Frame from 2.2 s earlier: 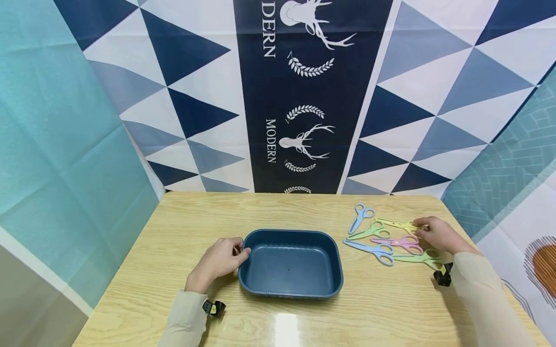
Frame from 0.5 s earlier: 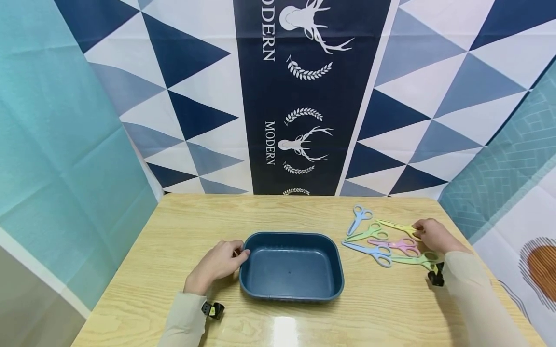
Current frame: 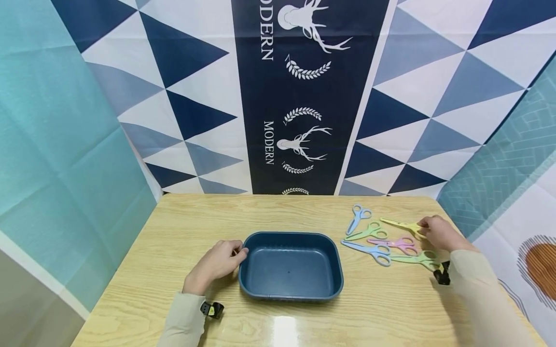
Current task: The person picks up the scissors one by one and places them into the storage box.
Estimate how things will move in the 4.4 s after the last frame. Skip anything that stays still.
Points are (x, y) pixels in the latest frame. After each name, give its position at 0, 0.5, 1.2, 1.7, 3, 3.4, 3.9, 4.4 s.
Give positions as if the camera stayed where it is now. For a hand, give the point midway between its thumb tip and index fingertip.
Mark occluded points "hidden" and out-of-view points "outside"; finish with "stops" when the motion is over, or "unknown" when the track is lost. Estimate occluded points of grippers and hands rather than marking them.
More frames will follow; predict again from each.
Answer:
yellow scissors: (407, 227) (407, 223) (397, 216) (391, 214) (371, 208) (367, 206) (362, 202) (352, 207)
right hand: (430, 229) (428, 225) (418, 218) (412, 216) (393, 209) (389, 207) (384, 202) (375, 207)

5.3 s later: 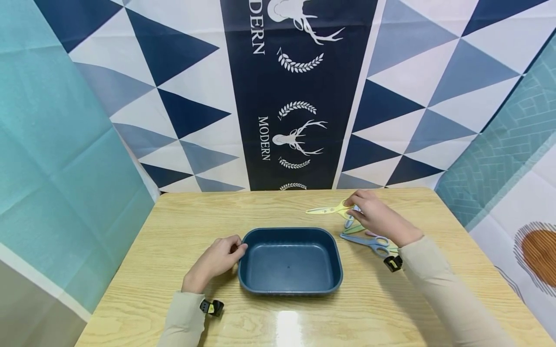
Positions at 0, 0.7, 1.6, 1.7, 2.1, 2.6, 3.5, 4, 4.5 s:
yellow scissors: (334, 210) (325, 216) (314, 222) (313, 222) (307, 226) (297, 228) (285, 237) (280, 244) (276, 252)
right hand: (356, 210) (346, 215) (335, 218) (333, 219) (326, 222) (317, 222) (304, 230) (299, 235) (293, 242)

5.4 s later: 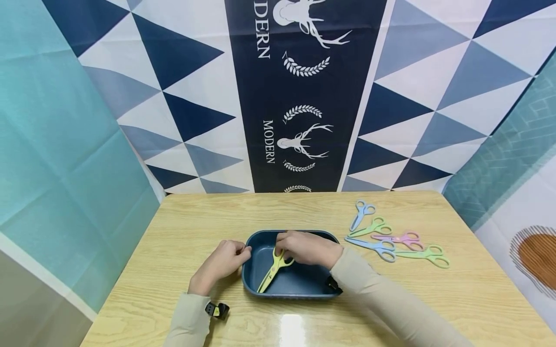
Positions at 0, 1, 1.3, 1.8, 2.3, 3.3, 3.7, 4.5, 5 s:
right hand: (289, 259) (290, 265) (291, 266) (288, 263) (290, 250) (303, 222) (314, 214) (340, 211) (354, 215)

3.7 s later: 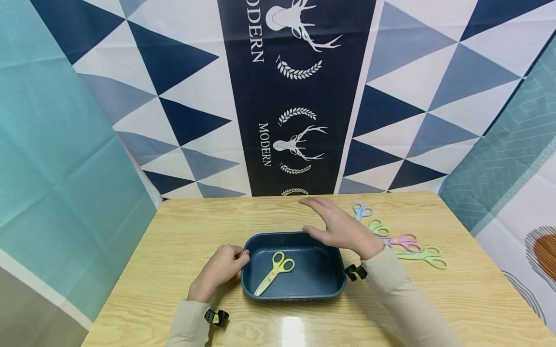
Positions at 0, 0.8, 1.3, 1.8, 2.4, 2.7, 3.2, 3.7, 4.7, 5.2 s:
right hand: (310, 214) (336, 210) (350, 214) (364, 219) (379, 219) (381, 220) (385, 222) stops

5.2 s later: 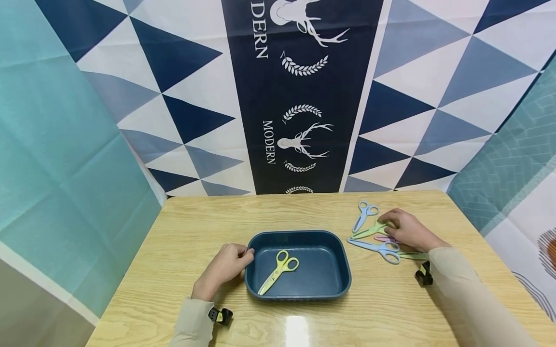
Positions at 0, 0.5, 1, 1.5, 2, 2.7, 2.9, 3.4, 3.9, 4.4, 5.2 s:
light green scissors: (374, 229) (373, 230) (374, 232) (376, 230) (376, 227) (379, 224) (378, 225) (376, 224) (375, 223) (373, 221) (365, 212)
right hand: (391, 224) (390, 227) (392, 228) (395, 227) (397, 224) (397, 221) (396, 221) (393, 221) (393, 219) (392, 216) (387, 207)

